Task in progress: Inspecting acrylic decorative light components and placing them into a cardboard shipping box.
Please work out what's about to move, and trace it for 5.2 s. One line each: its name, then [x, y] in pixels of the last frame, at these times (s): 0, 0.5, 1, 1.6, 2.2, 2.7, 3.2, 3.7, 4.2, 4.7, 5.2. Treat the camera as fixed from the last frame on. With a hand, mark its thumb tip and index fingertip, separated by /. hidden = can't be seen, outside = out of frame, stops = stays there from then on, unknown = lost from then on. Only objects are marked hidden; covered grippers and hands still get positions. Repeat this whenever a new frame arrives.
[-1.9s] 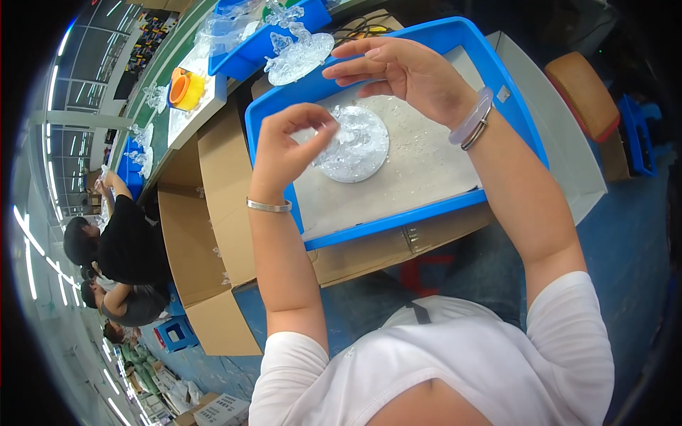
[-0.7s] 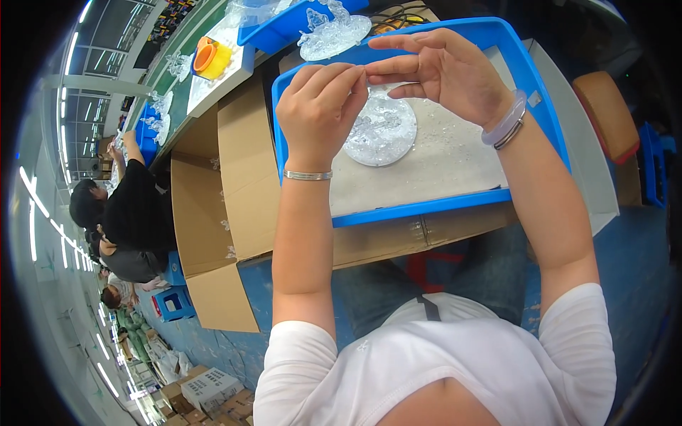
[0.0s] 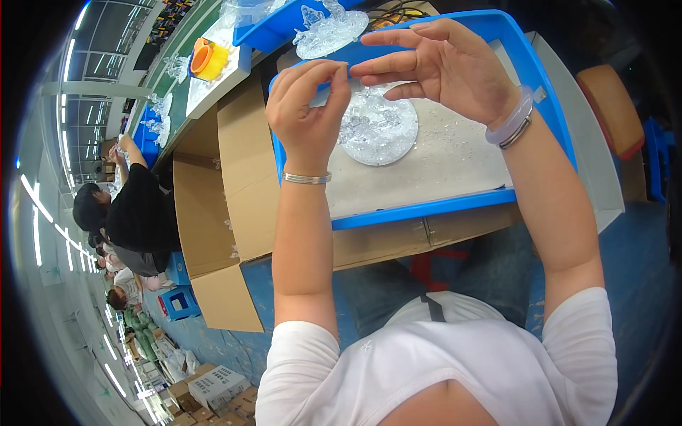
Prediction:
clear acrylic figurine ornament with round base: [378, 127] [378, 127] [378, 127] [378, 127] [377, 144] [358, 128] [374, 38] [359, 53] [367, 64] [368, 72] [366, 80]
left hand: [344, 72]/[341, 69] [324, 68]/[328, 61] [313, 66]/[334, 59] [375, 110]/[366, 98] [271, 97]/[284, 88] [248, 114]/[267, 95] [319, 56]/[356, 46] [308, 66]/[333, 48] [309, 63]/[334, 48] [314, 63]/[339, 49] [315, 64]/[344, 51]

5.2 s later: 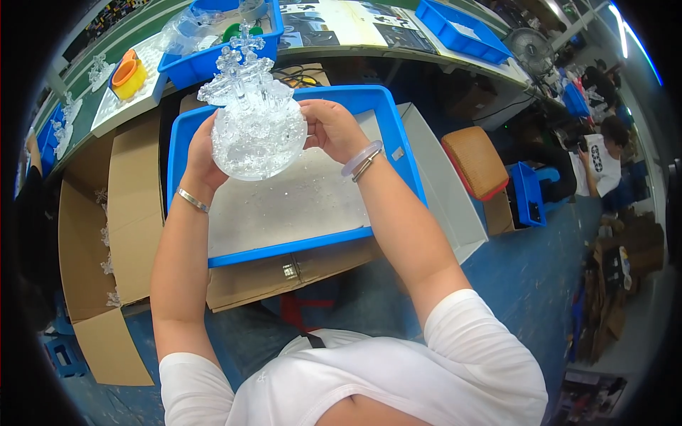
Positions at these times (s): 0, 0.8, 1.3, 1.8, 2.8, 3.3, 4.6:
clear acrylic figurine ornament with round base: [258, 134] [258, 104] [253, 116] [250, 121] stops
left hand: [221, 111]/[246, 104] [207, 112]/[236, 98] [204, 109]/[230, 97] [205, 110]/[231, 99] [196, 108]/[222, 95] stops
right hand: [304, 106]/[290, 111] [306, 99]/[295, 102] [303, 105]/[293, 117] [308, 104]/[296, 111] [289, 116]/[287, 110] [299, 113]/[290, 114] [295, 112]/[288, 109]

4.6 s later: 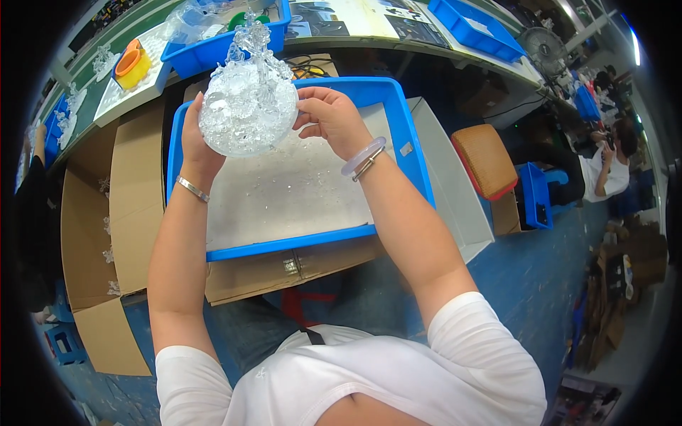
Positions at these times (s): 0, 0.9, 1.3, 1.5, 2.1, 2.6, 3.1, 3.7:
clear acrylic figurine ornament with round base: [248, 110] [252, 119] [254, 123] [255, 131] [255, 95] [248, 106] stops
left hand: [201, 95]/[228, 86] [210, 96]/[237, 86] [213, 96]/[240, 88] [216, 99]/[244, 93] [204, 97]/[237, 84] [203, 99]/[229, 83] [199, 101]/[225, 85] [196, 101]/[224, 81]
right hand: [300, 102]/[292, 99] [304, 97]/[299, 95] [306, 97]/[302, 106] [303, 99]/[296, 104] [307, 92]/[297, 94] [305, 103]/[294, 111] [305, 106]/[297, 113] [291, 110]/[285, 114]

